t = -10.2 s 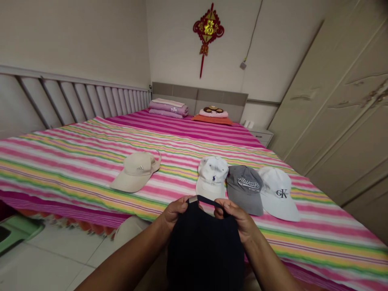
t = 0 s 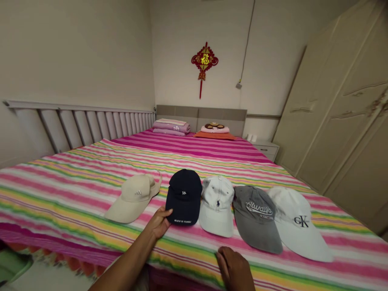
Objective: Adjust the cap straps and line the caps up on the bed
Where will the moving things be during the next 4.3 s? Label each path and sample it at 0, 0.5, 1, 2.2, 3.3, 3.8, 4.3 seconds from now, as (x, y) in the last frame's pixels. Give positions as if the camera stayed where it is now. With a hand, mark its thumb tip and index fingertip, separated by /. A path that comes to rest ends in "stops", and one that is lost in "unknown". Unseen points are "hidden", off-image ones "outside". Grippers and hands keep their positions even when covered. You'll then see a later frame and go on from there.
beige baseball cap: (133, 197) (133, 197) (133, 197) (133, 197) (138, 193) (195, 240) (224, 273)
right hand: (219, 253)/(219, 257) (219, 253)/(219, 256) (219, 254)/(219, 256) (219, 255)/(219, 256) (214, 252)/(214, 258) (234, 251)/(215, 224) (283, 256)/(261, 247)

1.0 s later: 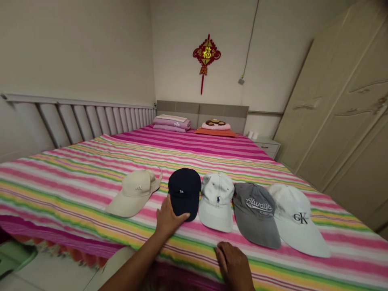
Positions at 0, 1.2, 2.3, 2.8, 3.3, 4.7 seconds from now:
beige baseball cap: (135, 192) (135, 192) (138, 189) (194, 235) (223, 267) (246, 289)
right hand: (218, 249)/(218, 251) (218, 250)/(218, 250) (213, 247)/(213, 252) (234, 247)/(215, 220) (283, 252)/(261, 243) (300, 290)/(276, 266)

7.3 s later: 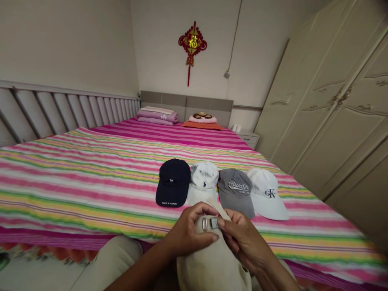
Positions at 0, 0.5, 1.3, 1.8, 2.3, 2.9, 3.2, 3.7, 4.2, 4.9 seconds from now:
beige baseball cap: (211, 264) (208, 262) (207, 263) (208, 268) (210, 272) (208, 267) (208, 270) (209, 276) stops
left hand: (217, 234)/(217, 217) (203, 211)/(208, 212) (204, 211)/(205, 210) (207, 221)/(206, 214) (211, 229)/(211, 219) (204, 227)/(206, 218) (208, 231)/(209, 222) (208, 232)/(209, 223) (204, 231)/(206, 220) (207, 233)/(207, 224)
right hand: (217, 216)/(219, 224) (221, 210)/(224, 225) (217, 216)/(224, 230) (215, 219)/(224, 233) (213, 219)/(219, 231) (214, 221)/(217, 233) (211, 221)/(217, 233) (213, 225)/(218, 235) (215, 221)/(215, 234) (213, 226)/(220, 238)

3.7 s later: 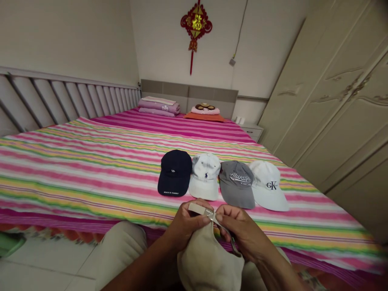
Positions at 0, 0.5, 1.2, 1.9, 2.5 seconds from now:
beige baseball cap: (209, 260) (207, 259) (207, 261) (212, 263) (212, 267)
left hand: (209, 221)/(210, 212) (205, 219)/(207, 210) (207, 222)/(208, 213) (195, 202)/(209, 205) (207, 225)/(205, 227)

